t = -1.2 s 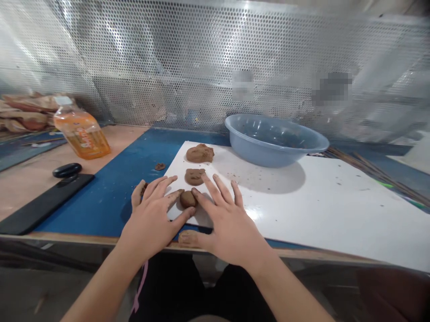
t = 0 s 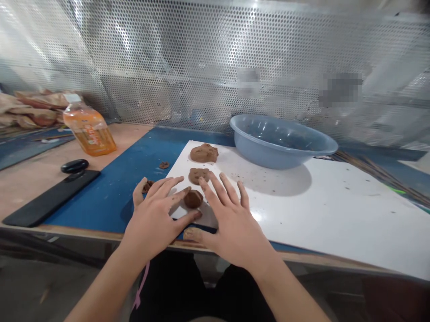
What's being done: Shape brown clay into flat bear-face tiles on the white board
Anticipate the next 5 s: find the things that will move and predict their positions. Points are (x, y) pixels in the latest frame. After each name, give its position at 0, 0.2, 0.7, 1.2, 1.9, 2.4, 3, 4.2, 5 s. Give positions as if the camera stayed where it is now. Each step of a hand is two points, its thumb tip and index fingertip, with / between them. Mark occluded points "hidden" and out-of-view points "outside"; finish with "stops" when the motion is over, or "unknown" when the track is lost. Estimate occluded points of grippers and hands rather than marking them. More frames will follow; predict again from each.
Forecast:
left hand: (198, 210)/(191, 192) (198, 211)/(192, 191) (197, 211)/(190, 192) (193, 210)/(195, 204) (196, 219)/(198, 194) (202, 231)/(203, 194) (200, 229)/(201, 192) (200, 230)/(205, 195) (199, 227)/(195, 187)
right hand: (185, 230)/(196, 183) (184, 230)/(196, 185) (183, 231)/(195, 186) (182, 232)/(195, 184) (185, 226)/(201, 182) (222, 192)/(221, 176) (203, 205)/(208, 199) (212, 201)/(213, 203) (208, 208)/(206, 189)

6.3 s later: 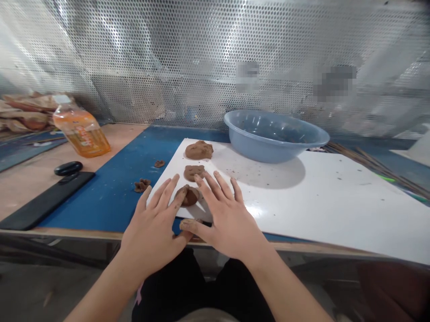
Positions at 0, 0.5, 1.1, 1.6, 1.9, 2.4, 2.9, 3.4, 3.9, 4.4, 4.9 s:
left hand: (183, 222)/(186, 188) (182, 220)/(186, 187) (184, 219)/(184, 188) (188, 219)/(181, 187) (180, 217)/(183, 195) (179, 218)/(183, 203) (179, 219)/(184, 202) (179, 219)/(184, 198) (180, 219)/(183, 196) (181, 218)/(179, 189) (182, 217)/(179, 190)
right hand: (180, 222)/(194, 178) (182, 220)/(192, 186) (178, 224)/(194, 180) (183, 223)/(190, 186) (184, 229)/(187, 198) (182, 229)/(191, 192) (182, 230)/(190, 193) (183, 228)/(191, 192) (179, 229)/(191, 188) (178, 230)/(188, 188) (177, 233)/(188, 188)

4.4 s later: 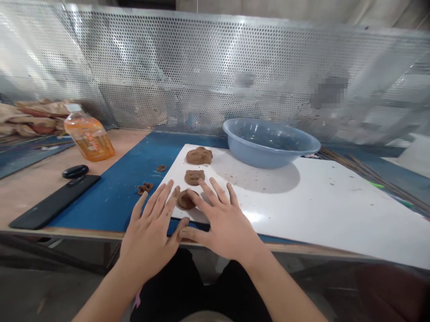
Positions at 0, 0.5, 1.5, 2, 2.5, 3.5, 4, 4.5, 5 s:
left hand: (182, 219)/(181, 192) (183, 219)/(180, 193) (184, 214)/(188, 189) (183, 213)/(182, 188) (179, 214)/(183, 189) (187, 211)/(181, 190) (184, 212)/(182, 189) stops
right hand: (179, 230)/(189, 191) (178, 233)/(189, 191) (183, 213)/(192, 185) (181, 215)/(189, 188) (181, 216)/(189, 187) (178, 231)/(183, 201) (181, 229)/(188, 213) (187, 214)/(192, 201) (183, 213)/(196, 194)

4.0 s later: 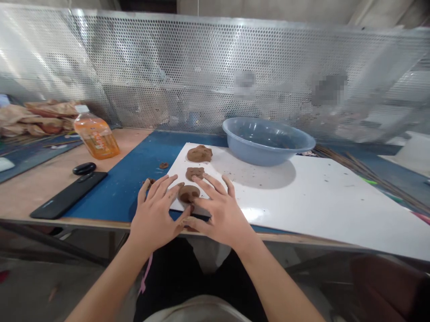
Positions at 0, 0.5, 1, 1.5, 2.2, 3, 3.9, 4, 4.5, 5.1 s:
left hand: (185, 205)/(183, 185) (185, 207)/(188, 190) (183, 206)/(179, 181) (184, 208)/(181, 188) (185, 201)/(185, 185) (178, 191)/(178, 182) (182, 215)/(190, 195) (182, 215)/(189, 195) (180, 210)/(184, 195) (180, 208)/(180, 191)
right hand: (183, 220)/(189, 207) (188, 206)/(193, 195) (185, 206)/(197, 189) (184, 209)/(195, 189) (187, 203)/(196, 186) (193, 200)/(205, 179) (183, 233)/(188, 196) (184, 231)/(189, 196) (188, 224)/(193, 194) (185, 230)/(190, 200)

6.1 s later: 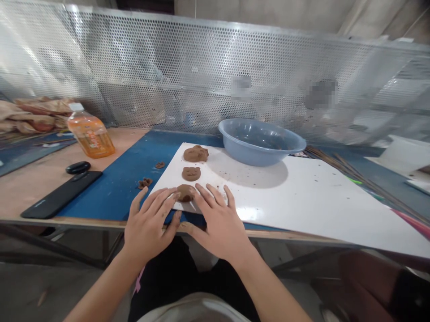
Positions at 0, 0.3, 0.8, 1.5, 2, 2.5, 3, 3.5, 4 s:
left hand: (176, 210)/(181, 197) (177, 212)/(182, 192) (199, 219)/(194, 189) (197, 215)/(192, 189) (198, 215)/(192, 188) (197, 214)/(191, 188) (197, 215)/(192, 187) (199, 217)/(192, 186) (202, 219)/(193, 187)
right hand: (181, 223)/(189, 192) (189, 210)/(195, 179) (203, 188)/(203, 176) (198, 198)/(194, 191) (197, 199)/(193, 189) (197, 199)/(193, 190) (199, 195)/(198, 185) (211, 195)/(214, 199) (216, 191)/(206, 191)

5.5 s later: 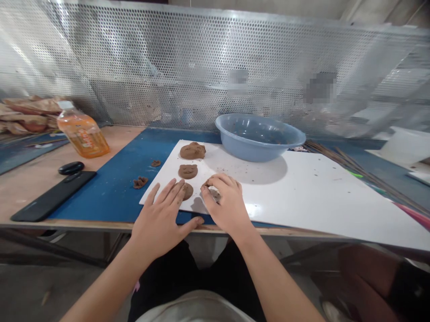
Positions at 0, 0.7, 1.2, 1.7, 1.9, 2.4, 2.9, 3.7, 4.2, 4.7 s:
left hand: (199, 219)/(185, 186) (198, 217)/(187, 185) (188, 211)/(175, 181) (184, 207)/(170, 184) (186, 208)/(172, 184) (187, 208)/(173, 186) (186, 204)/(174, 183) (181, 206)/(174, 185) (179, 207)/(172, 182) (170, 201)/(170, 194)
right hand: (204, 188)/(203, 191) (204, 188)/(203, 191) (198, 192)/(197, 185) (186, 199)/(193, 181) (186, 200)/(194, 182) (185, 206)/(193, 184) (187, 201)/(197, 184) (190, 199)/(191, 185) (195, 204)/(193, 187) (199, 203)/(195, 199)

